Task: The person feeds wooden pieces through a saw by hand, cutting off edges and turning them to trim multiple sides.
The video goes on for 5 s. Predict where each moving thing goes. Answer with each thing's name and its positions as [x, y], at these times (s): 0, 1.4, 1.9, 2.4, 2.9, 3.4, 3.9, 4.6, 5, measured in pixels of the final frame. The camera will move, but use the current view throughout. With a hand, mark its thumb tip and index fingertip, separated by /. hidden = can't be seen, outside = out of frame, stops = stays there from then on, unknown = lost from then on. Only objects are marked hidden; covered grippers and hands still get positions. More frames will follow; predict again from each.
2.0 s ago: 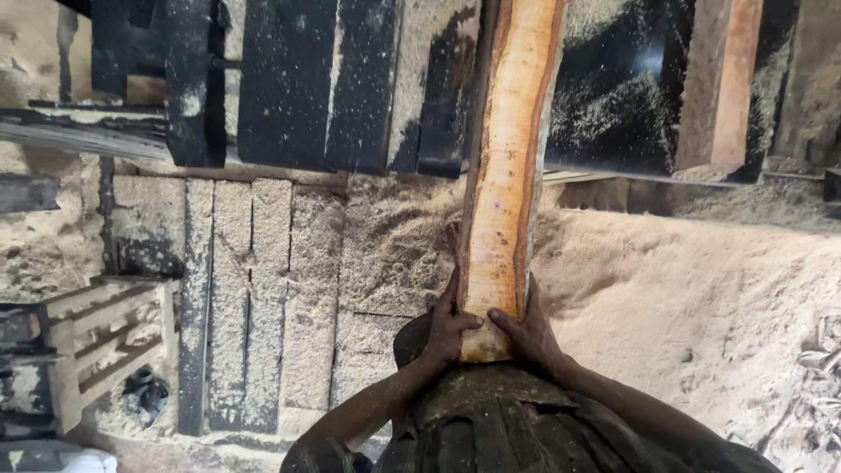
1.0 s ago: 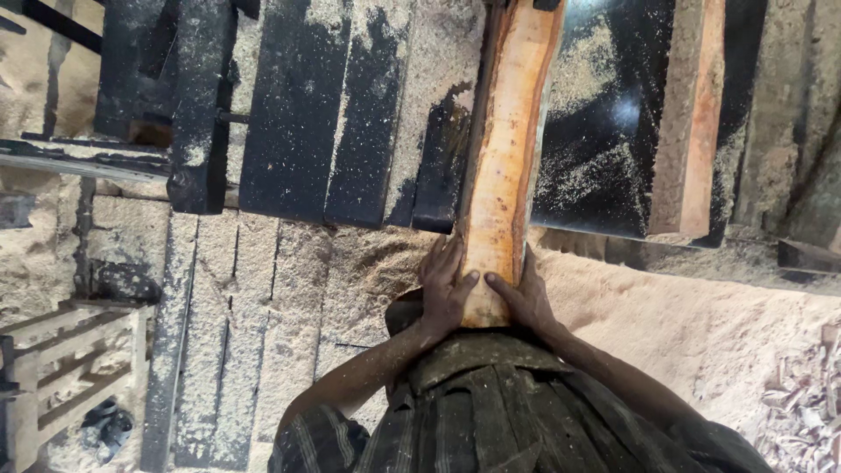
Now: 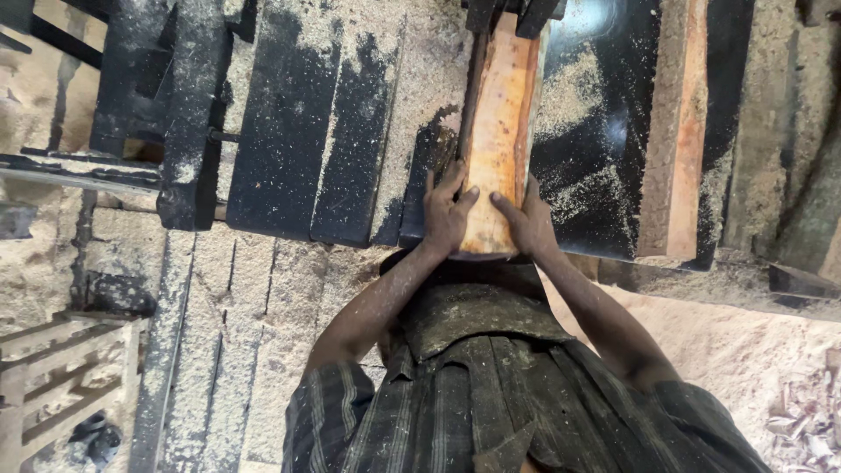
wide orange wood slab: [499, 112] [629, 147] stops
narrow black spacer bar: [405, 125] [393, 119] [403, 210] [425, 288] [402, 267] [341, 226] [321, 233] [435, 269] [433, 289]
thick black and yellow spacer bar: [438, 129] [438, 129] [438, 235] [557, 286] [545, 234] [569, 143] [569, 143] [574, 180] [503, 255]
left hand: [475, 189]/[467, 166] [375, 207]/[344, 208] [399, 313]/[394, 290] [396, 386]/[386, 355] [396, 379]/[369, 344] [381, 344]/[358, 318] [382, 350]/[363, 330] [438, 356]/[432, 321] [437, 371]/[436, 336]
right hand: [495, 193]/[523, 175] [417, 161]/[479, 123] [415, 299]/[466, 248] [541, 395]/[572, 384] [533, 314]/[575, 278] [424, 153]/[467, 125] [438, 28]/[433, 2] [548, 223]/[596, 180] [506, 355]/[525, 315]

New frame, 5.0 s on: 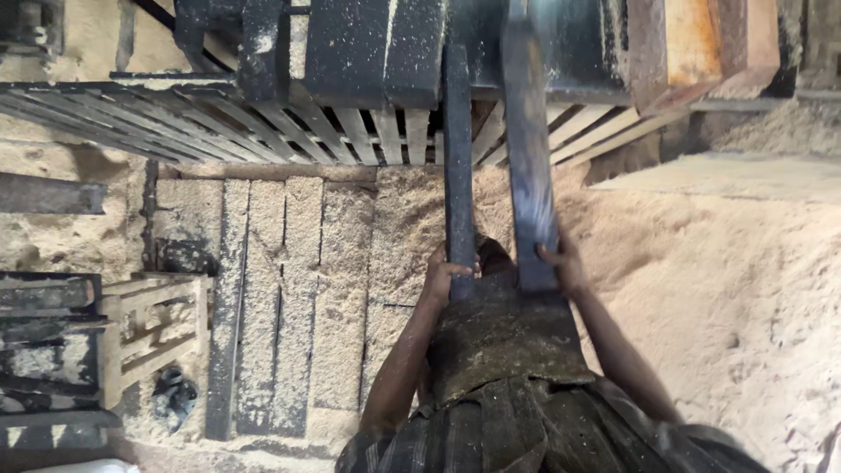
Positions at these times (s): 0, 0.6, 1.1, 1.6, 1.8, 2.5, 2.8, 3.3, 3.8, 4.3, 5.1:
wide orange wood slab: [677, 50] [677, 50] [677, 50] [590, 72] [555, 139] [518, 166] [526, 149] [534, 127] [533, 90] [527, 57] [519, 37]
narrow black spacer bar: [459, 171] [438, 34] [438, 19] [440, 33] stops
thick black and yellow spacer bar: [530, 158] [471, 44] [471, 25] [472, 40] stops
left hand: [467, 270]/[465, 241] [415, 166]/[418, 161] [424, 147]/[427, 147] [518, 175]/[516, 170] [543, 228]/[520, 201] [496, 308]/[490, 272] [496, 297]/[488, 257] [499, 271]/[490, 232] [512, 216]/[483, 165] [506, 150]/[488, 114] [492, 166]/[486, 133]
right hand: [537, 251]/[555, 214] [472, 94]/[481, 80] [481, 86]/[485, 68] [576, 58]/outside [535, 177]/[598, 126] [510, 241]/[550, 196] [512, 227]/[556, 185] [514, 195]/[559, 155] [522, 148]/[566, 110] [521, 94]/[563, 58] [529, 122]/[556, 91]

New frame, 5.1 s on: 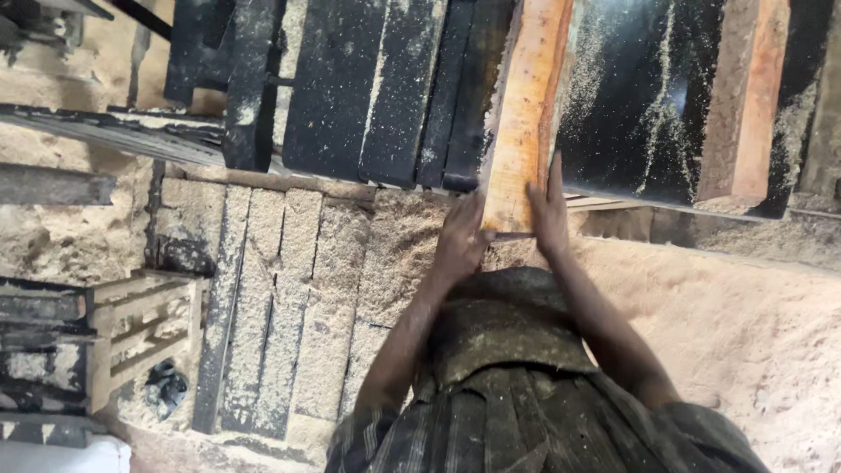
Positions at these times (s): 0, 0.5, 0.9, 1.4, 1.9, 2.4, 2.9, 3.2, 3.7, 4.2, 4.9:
wide orange wood slab: [526, 99] [531, 69] [535, 46] [535, 12] outside [590, 18] [641, 50] [672, 70] stops
narrow reddish wood piece: [744, 102] [744, 102] [744, 102] [744, 102] [709, 81] [564, 159] [496, 184] [502, 169] [497, 103] [502, 71] [490, 89]
left hand: [488, 231]/[485, 195] [480, 213]/[482, 182] [488, 156]/[488, 128] [492, 103]/[496, 73] [512, 40]/[498, 23] [538, 284]/[519, 260] [487, 324]/[475, 305] [487, 316]/[471, 293] [492, 252]/[455, 198] [500, 183]/[464, 121] [464, 202]/[457, 179]
right hand: [528, 189]/[557, 159] [535, 186]/[555, 165] [544, 118]/[564, 95] [545, 66]/[567, 40] [694, 90]/[728, 73] [520, 249]/[568, 220] [463, 271]/[516, 213] [464, 255]/[518, 200] [462, 195]/[512, 144] [471, 116]/[519, 77] [464, 189]/[502, 152]

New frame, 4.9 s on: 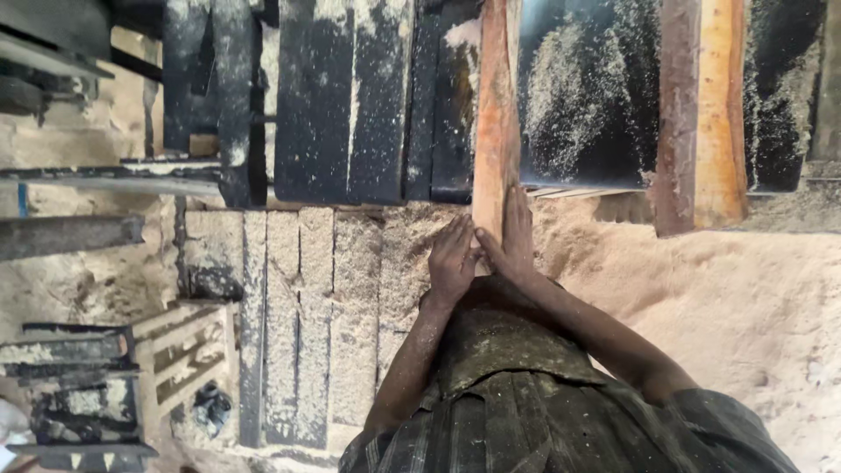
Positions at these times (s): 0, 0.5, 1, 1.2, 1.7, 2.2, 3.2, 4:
wide orange wood slab: [700, 108] [700, 108] [700, 108] [700, 108] [624, 136] [518, 225] [528, 142] [527, 82]
narrow reddish wood piece: [497, 118] [510, 54] [509, 25] [501, 31] [670, 24] stops
left hand: [481, 248]/[470, 222] [487, 193]/[479, 169] [484, 115]/[487, 91] [484, 95]/[474, 64] [579, 228]/[545, 193] [516, 353]/[504, 303] [514, 300]/[499, 251] [511, 201]/[502, 183]
right hand: [479, 232]/[517, 188] [488, 173]/[523, 135] [491, 88]/[528, 45] [509, 79]/[529, 31] [600, 135]/[674, 98] [496, 298]/[553, 236] [500, 238]/[559, 184] [505, 140]/[561, 88]

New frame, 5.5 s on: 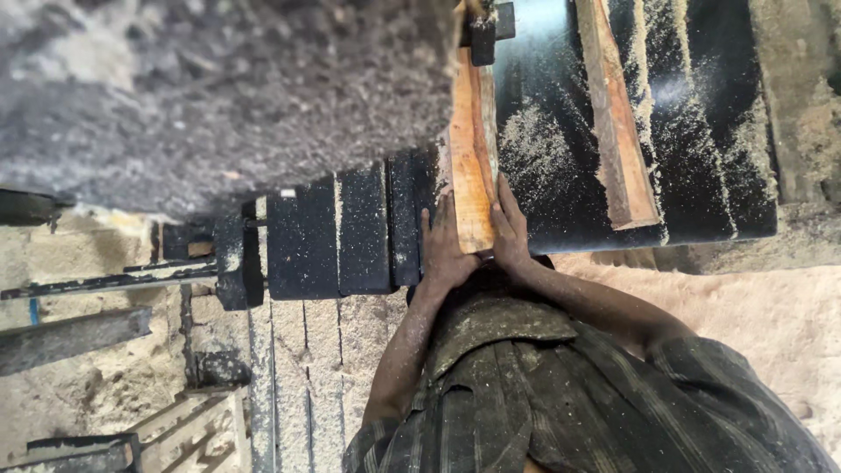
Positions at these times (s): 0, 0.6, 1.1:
wide orange wood slab: [473, 138] [468, 90] [452, 130]
narrow reddish wood piece: [615, 108] [615, 108] [554, 166]
left hand: [494, 247]/[454, 197] [478, 143]/[457, 104] [542, 276]/[511, 239]
right hand: [496, 206]/[504, 178] [489, 106]/[490, 95] [544, 223]/[575, 176]

